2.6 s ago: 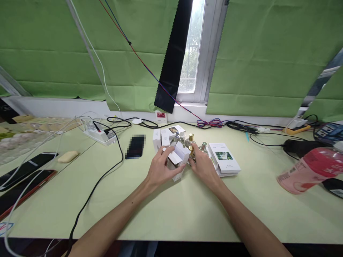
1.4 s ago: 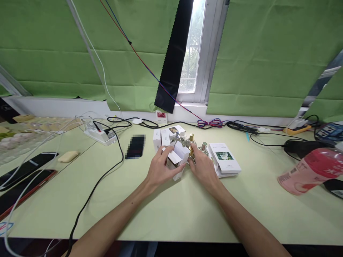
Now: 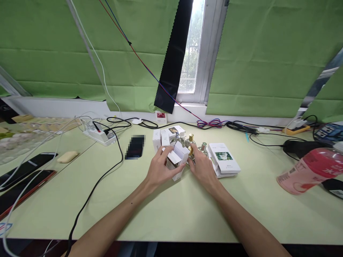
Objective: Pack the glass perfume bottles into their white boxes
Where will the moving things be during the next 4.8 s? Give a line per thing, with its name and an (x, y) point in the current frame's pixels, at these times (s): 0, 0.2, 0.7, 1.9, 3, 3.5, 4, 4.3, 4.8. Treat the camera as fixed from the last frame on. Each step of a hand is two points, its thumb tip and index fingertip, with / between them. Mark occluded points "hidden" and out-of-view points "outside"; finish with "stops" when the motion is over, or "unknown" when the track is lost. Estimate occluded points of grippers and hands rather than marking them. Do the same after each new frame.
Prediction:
white perfume box: (177, 161) (177, 161) (177, 161) (177, 161) (180, 162) (182, 162) (185, 163) (186, 165) (185, 168)
round glass perfume bottle with gold cap: (191, 153) (191, 154) (191, 153) (196, 150) (199, 148) (200, 147) (205, 145) (206, 145) (198, 148)
left hand: (182, 163)/(176, 151) (182, 163)/(176, 151) (182, 162)/(176, 151) (182, 163)/(175, 150) (187, 168)/(178, 151) (188, 182)/(181, 149) (184, 179)/(182, 149) (185, 181)/(185, 151) (187, 182)/(186, 153)
right hand: (191, 158)/(190, 145) (191, 159)/(190, 145) (191, 159)/(191, 144) (196, 146)/(202, 137) (200, 145)/(207, 137) (202, 145)/(210, 136) (209, 143)/(221, 135) (211, 142)/(223, 135) (202, 144)/(211, 137)

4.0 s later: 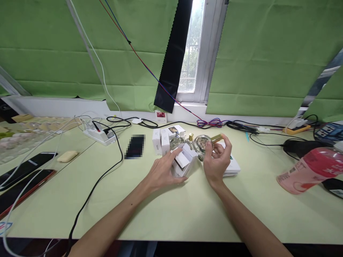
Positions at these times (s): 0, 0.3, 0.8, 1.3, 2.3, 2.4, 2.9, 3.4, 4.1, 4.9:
round glass perfume bottle with gold cap: (205, 144) (206, 144) (198, 148) (196, 150) (194, 150) (194, 150) (193, 150) (192, 151) (191, 152) (188, 153)
left hand: (184, 178)/(182, 149) (185, 181)/(185, 151) (186, 181)/(186, 152) (187, 181)/(185, 151) (188, 179)/(183, 150) (188, 179)/(183, 150) (187, 179)/(184, 149) (187, 179)/(184, 149) (190, 178)/(183, 149) (191, 175)/(181, 151)
right hand: (208, 142)/(221, 135) (211, 141)/(223, 135) (202, 144)/(211, 136) (200, 145)/(207, 137) (197, 146)/(202, 137) (197, 146)/(202, 137) (196, 147)/(201, 138) (195, 147)/(200, 138) (194, 149)/(198, 139) (190, 151)/(196, 141)

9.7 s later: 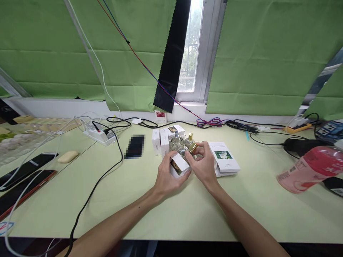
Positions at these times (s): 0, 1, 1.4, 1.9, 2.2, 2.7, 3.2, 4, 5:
left hand: (188, 171)/(178, 154) (190, 171)/(180, 153) (190, 172)/(185, 152) (190, 172)/(184, 154) (190, 172)/(184, 155) (190, 172)/(184, 156) (188, 175)/(184, 156) (190, 181)/(184, 154) (189, 172)/(182, 156)
right hand: (186, 151)/(195, 147) (193, 148)/(201, 143) (193, 148)/(201, 142) (194, 148)/(203, 142) (193, 148)/(202, 142) (193, 148)/(201, 143) (193, 149)/(201, 143) (192, 150)/(200, 144) (189, 150)/(197, 146)

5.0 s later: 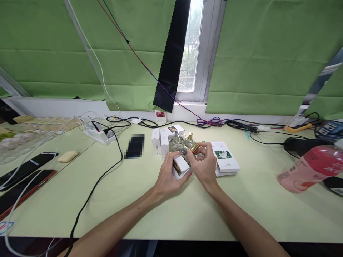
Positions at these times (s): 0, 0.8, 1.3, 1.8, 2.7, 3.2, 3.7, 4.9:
right hand: (189, 149)/(197, 146) (193, 146)/(197, 149) (192, 147)/(196, 150) (192, 147)/(195, 153) (190, 148)/(193, 157) (189, 149)/(191, 158) (188, 150)/(189, 158) (186, 152)/(189, 161)

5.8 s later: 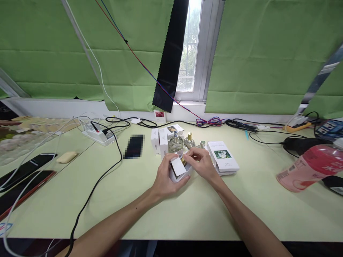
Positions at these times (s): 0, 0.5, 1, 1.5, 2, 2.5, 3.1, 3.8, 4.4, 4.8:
left hand: (187, 176)/(179, 157) (188, 176)/(179, 157) (188, 177)/(180, 158) (188, 178)/(180, 158) (188, 177)/(181, 158) (190, 178)/(181, 157) (192, 178)/(179, 155) (187, 171)/(176, 152) (181, 164)/(177, 155) (182, 166)/(177, 153)
right hand: (183, 155)/(189, 163) (183, 157)/(188, 163) (182, 160)/(188, 165) (183, 160)/(188, 165) (182, 157)/(189, 166) (185, 152)/(184, 166) (192, 151)/(183, 161) (203, 146)/(194, 149) (196, 150)/(189, 157) (194, 151)/(186, 157)

